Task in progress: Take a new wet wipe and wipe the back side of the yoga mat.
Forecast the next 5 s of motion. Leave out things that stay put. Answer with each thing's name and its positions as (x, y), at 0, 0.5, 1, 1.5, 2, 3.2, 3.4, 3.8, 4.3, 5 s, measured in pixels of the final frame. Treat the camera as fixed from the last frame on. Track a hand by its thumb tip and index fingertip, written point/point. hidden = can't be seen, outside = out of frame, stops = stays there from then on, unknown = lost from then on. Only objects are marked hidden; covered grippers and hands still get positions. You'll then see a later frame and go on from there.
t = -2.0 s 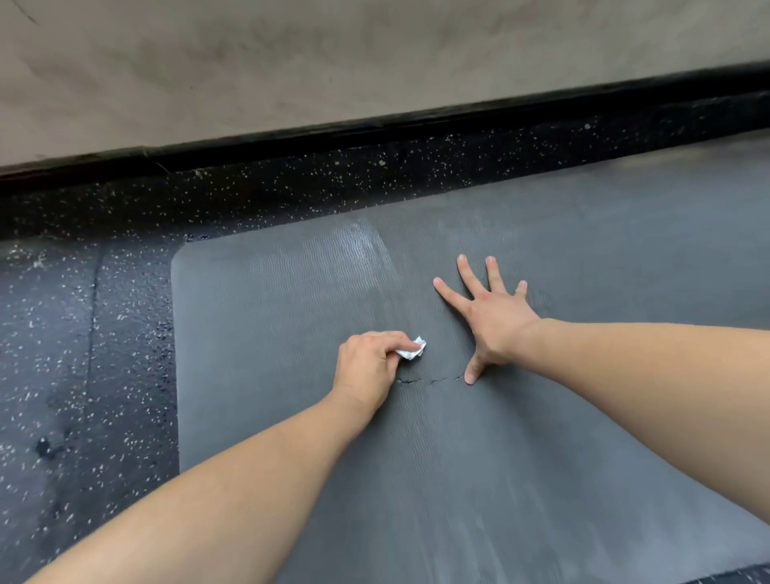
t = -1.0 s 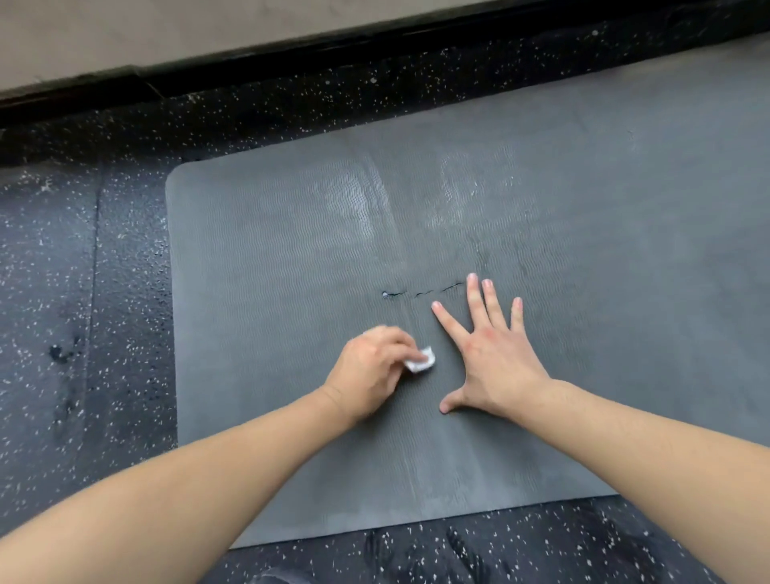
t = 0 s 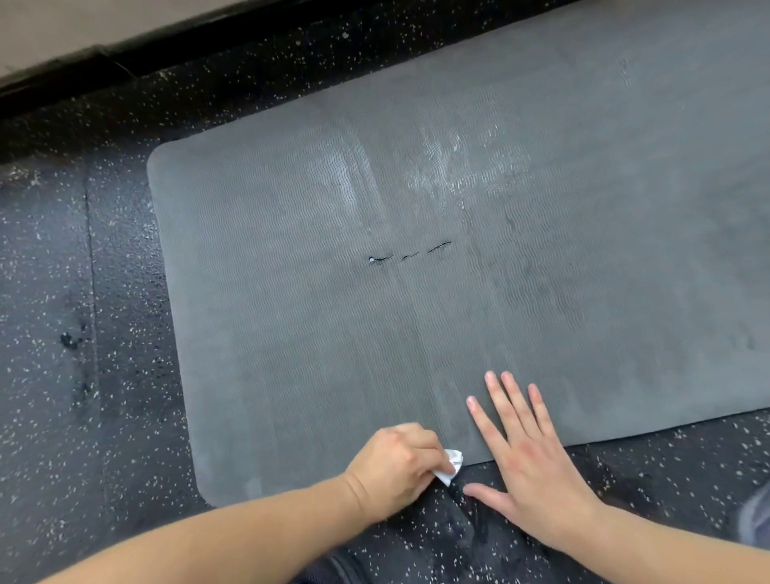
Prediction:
crumpled white wet wipe: (449, 466) (316, 90) (409, 174) (402, 174) (417, 242) (481, 461) (461, 307) (399, 64) (446, 181) (481, 327)
left hand: (437, 463)/(451, 469) (326, 82)/(324, 92) (391, 178)/(406, 170) (391, 183)/(401, 177) (402, 251)/(417, 241) (464, 462)/(480, 465) (443, 317)/(460, 309) (399, 61)/(401, 60) (434, 184)/(446, 177) (461, 327)/(480, 323)
right hand: (463, 488)/(472, 398) (459, 266)/(438, 150) (464, 266)/(438, 148) (475, 315)/(477, 187) (471, 328)/(472, 207) (541, 471)/(503, 351) (513, 357)/(501, 258) (533, 328)/(509, 209) (531, 325)/(508, 202) (521, 412)/(527, 291)

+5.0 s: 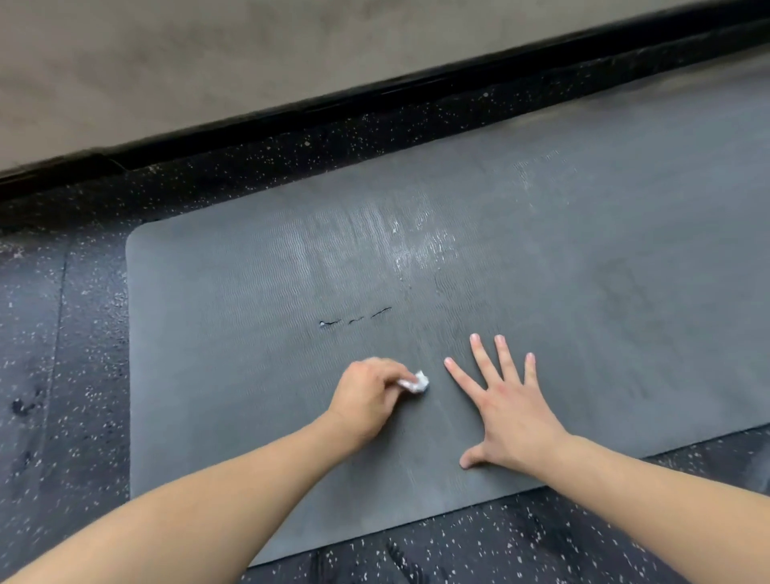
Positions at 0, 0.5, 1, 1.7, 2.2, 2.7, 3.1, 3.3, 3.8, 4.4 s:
crumpled white wet wipe: (415, 383) (443, 500) (384, 298) (421, 288) (426, 304) (448, 367) (484, 496) (486, 485) (396, 155) (417, 230)
left hand: (398, 383)/(414, 379) (433, 501)/(445, 504) (395, 296)/(393, 302) (410, 290)/(422, 290) (415, 313)/(425, 308) (433, 375)/(444, 369) (467, 496)/(482, 500) (463, 478)/(481, 483) (400, 152)/(402, 154) (405, 250)/(418, 237)
right hand: (451, 463)/(451, 349) (470, 497)/(465, 381) (462, 376)/(457, 289) (483, 356)/(463, 256) (484, 408)/(478, 296) (517, 501)/(491, 374) (513, 499)/(494, 380) (504, 482)/(491, 374) (519, 359)/(498, 253) (518, 358)/(494, 254)

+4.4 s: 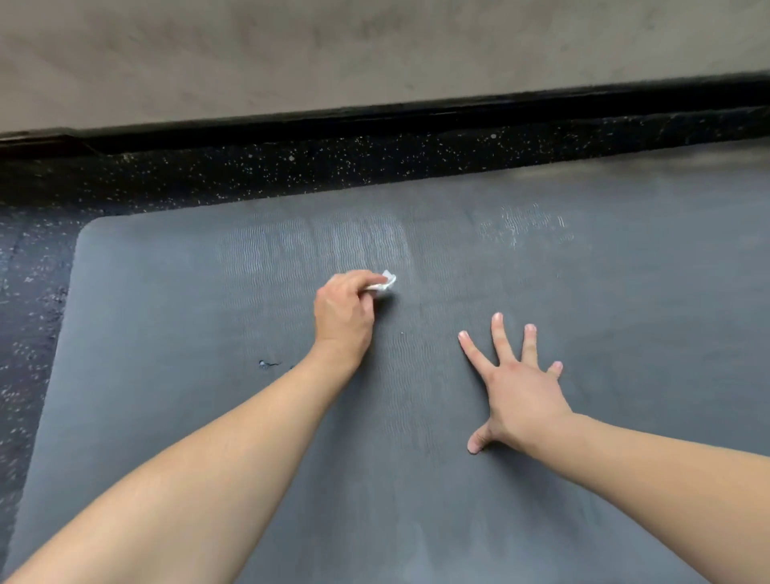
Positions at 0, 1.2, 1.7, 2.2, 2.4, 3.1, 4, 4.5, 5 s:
crumpled white wet wipe: (383, 282) outside (360, 288) (426, 216) (453, 356) (470, 515) (423, 348) (440, 198) (469, 312)
left hand: (365, 301)/(383, 289) outside (373, 286)/(369, 289) (420, 220)/(427, 220) (440, 353)/(454, 358) (445, 518)/(473, 519) (430, 351)/(429, 350) (437, 200)/(442, 200) (460, 318)/(471, 315)
right hand: (463, 453)/(461, 326) outside/(456, 491) (522, 367)/(507, 255) (566, 371)/(519, 259) (566, 372)/(519, 258) (643, 531)/(574, 397) (626, 437)/(587, 326) (638, 419)/(602, 296) (655, 550)/(584, 395)

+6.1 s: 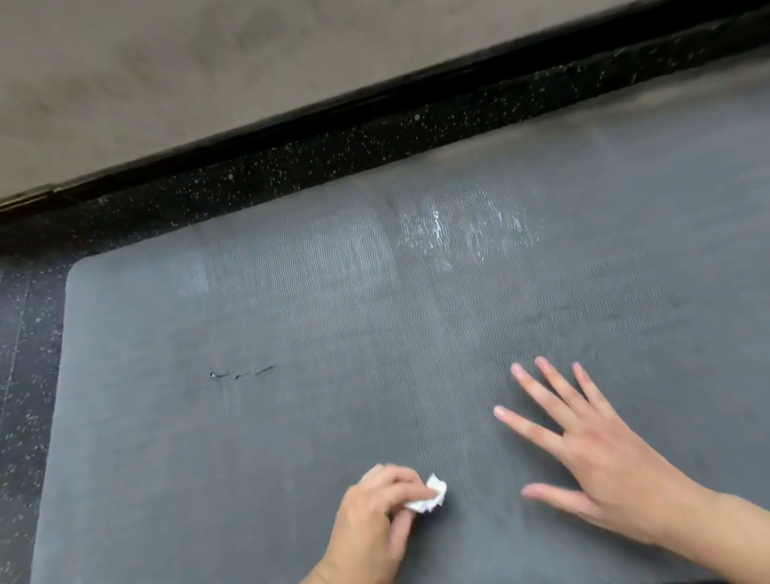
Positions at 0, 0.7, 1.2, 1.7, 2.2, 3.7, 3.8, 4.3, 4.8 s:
crumpled white wet wipe: (430, 495) (432, 252) (433, 326) (455, 464) (485, 563) (496, 431) (500, 458) (521, 544) (513, 468)
left hand: (406, 500)/(434, 495) (420, 254)/(432, 254) (422, 334)/(435, 331) (441, 473)/(462, 473) (454, 553)/(491, 561) (467, 432)/(496, 430) (476, 462)/(503, 462) (500, 536)/(520, 540) (486, 468)/(509, 469)
right hand: (519, 490)/(496, 408) (545, 392)/(549, 305) (529, 541)/(503, 401) (530, 562)/(513, 423) (535, 551)/(537, 440) (545, 526)/(557, 405) (544, 526)/(556, 404) (534, 572)/(540, 456) (548, 543)/(543, 430)

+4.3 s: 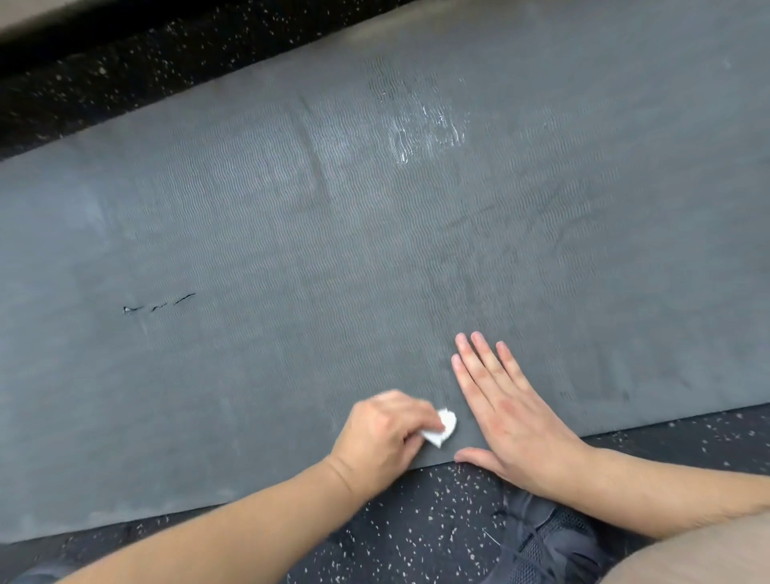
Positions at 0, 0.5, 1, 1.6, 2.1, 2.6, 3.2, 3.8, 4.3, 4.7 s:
crumpled white wet wipe: (440, 427) (433, 365) (390, 48) (406, 131) (451, 288) (463, 389) (463, 451) (422, 24) (458, 201) (488, 329)
left hand: (423, 424)/(439, 424) (409, 368)/(428, 365) (382, 59)/(391, 55) (397, 142)/(409, 134) (433, 292)/(448, 288) (446, 391)/(465, 393) (450, 447)/(466, 452) (420, 24)/(425, 21) (447, 208)/(460, 203) (466, 333)/(490, 332)
right hand: (452, 448)/(460, 352) (460, 422)/(461, 327) (505, 304)/(507, 185) (522, 320)/(493, 190) (531, 313)/(494, 186) (468, 444)/(488, 314) (476, 487)/(465, 397) (562, 329)/(582, 190) (555, 346)/(570, 206) (539, 411)/(563, 276)

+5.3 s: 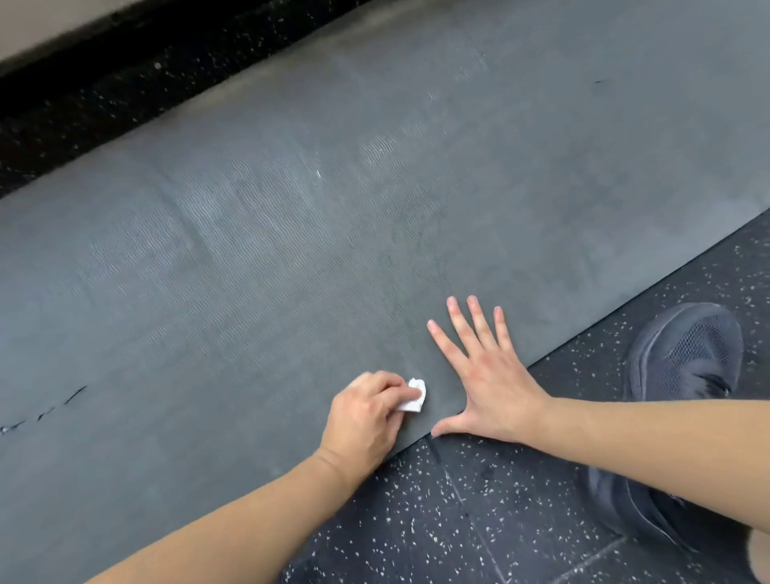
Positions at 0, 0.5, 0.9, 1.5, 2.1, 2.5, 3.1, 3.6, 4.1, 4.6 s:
crumpled white wet wipe: (413, 396) (345, 253) (295, 76) (310, 158) (375, 263) (451, 400) (312, 184) (292, 78) (367, 200) (480, 388)
left hand: (400, 401)/(416, 395) (341, 266)/(352, 256) (289, 81)/(295, 81) (306, 174)/(314, 162) (370, 273)/(380, 268) (434, 399)/(454, 390) (320, 184)/(321, 183) (288, 82)/(296, 81) (365, 216)/(376, 204) (468, 385)/(487, 383)
right hand: (427, 434)/(434, 320) (426, 366)/(406, 283) (444, 290)/(428, 178) (445, 283)/(426, 176) (476, 366)/(441, 263) (488, 412)/(441, 329) (446, 239)/(433, 134) (447, 225)/(431, 118) (466, 248)/(447, 161) (497, 394)/(467, 295)

